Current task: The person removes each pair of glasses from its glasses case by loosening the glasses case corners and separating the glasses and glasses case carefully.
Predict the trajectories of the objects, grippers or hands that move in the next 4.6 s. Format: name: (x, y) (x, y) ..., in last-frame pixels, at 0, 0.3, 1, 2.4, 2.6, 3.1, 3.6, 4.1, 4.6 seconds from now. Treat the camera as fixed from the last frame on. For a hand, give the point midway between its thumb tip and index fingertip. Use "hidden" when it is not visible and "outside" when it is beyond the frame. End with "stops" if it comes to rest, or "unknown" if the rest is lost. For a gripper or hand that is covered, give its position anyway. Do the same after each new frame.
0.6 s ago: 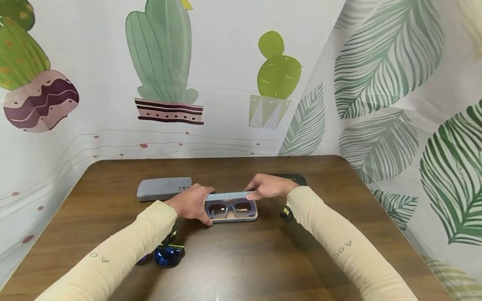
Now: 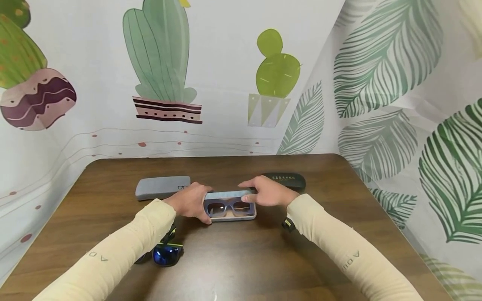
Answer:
right hand: (242, 194) (237, 196) (228, 215) (233, 211) stops

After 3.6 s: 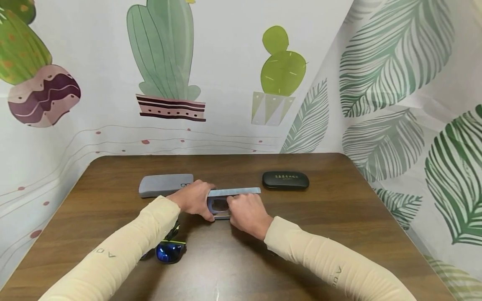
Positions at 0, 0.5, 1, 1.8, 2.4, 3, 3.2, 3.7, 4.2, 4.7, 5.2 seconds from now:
lavender-blue thick-framed sunglasses: (224, 205) (225, 205) (225, 206) (225, 208) (226, 211) (225, 216) (226, 218) (226, 224) (225, 233) (224, 242) (223, 241)
right hand: (236, 208) (236, 209) (236, 208) (237, 210) (237, 212) (236, 216) (238, 219) (239, 226) (238, 235) (237, 241) (232, 241)

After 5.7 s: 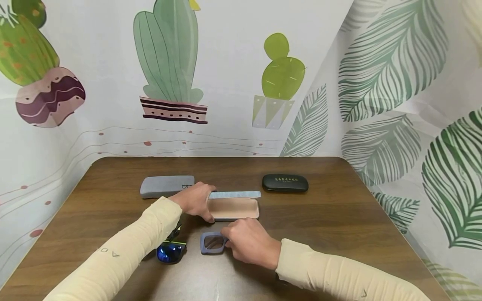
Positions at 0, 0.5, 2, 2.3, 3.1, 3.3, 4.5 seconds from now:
right hand: (229, 244) (228, 242) (254, 189) (251, 191) (250, 197) (250, 198) (250, 205)

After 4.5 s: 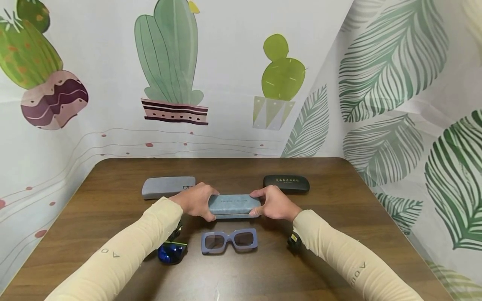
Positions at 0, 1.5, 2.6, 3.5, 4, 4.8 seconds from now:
light blue glasses case: (234, 207) (231, 196) (231, 184) (231, 185) (233, 185) (237, 183)
left hand: (218, 208) (218, 198) (216, 186) stops
right hand: (251, 206) (250, 198) (246, 185) (245, 187) (245, 187) (269, 181)

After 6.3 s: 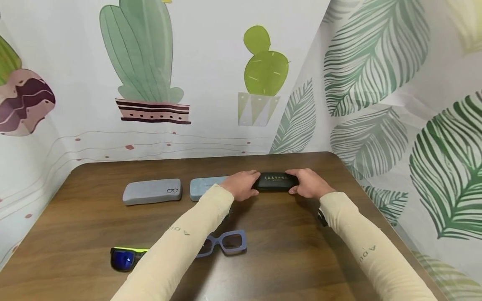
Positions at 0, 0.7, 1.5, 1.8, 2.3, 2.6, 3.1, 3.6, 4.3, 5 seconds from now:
black glasses case: (276, 181) (279, 180) (282, 181) (286, 189) (285, 204) (285, 211) (283, 218) (285, 216) (287, 217) (291, 218)
left hand: (261, 184) (264, 184) (263, 184) (263, 188) (261, 201) (262, 208) (262, 212) stops
right hand: (290, 181) (289, 181) (291, 179) (292, 183) (292, 193) (293, 199) (291, 206) (292, 207) (291, 207) (291, 203)

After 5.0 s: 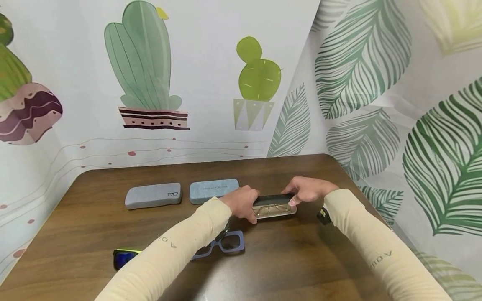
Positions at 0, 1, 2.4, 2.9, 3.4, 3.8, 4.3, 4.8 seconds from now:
thin gold wire-framed glasses: (273, 211) (273, 211) (264, 209) (263, 208) (264, 208) (264, 209) (268, 213) (270, 221)
right hand: (288, 204) (286, 192) (274, 210) (276, 208) (276, 206) (276, 204) (281, 206) (284, 214)

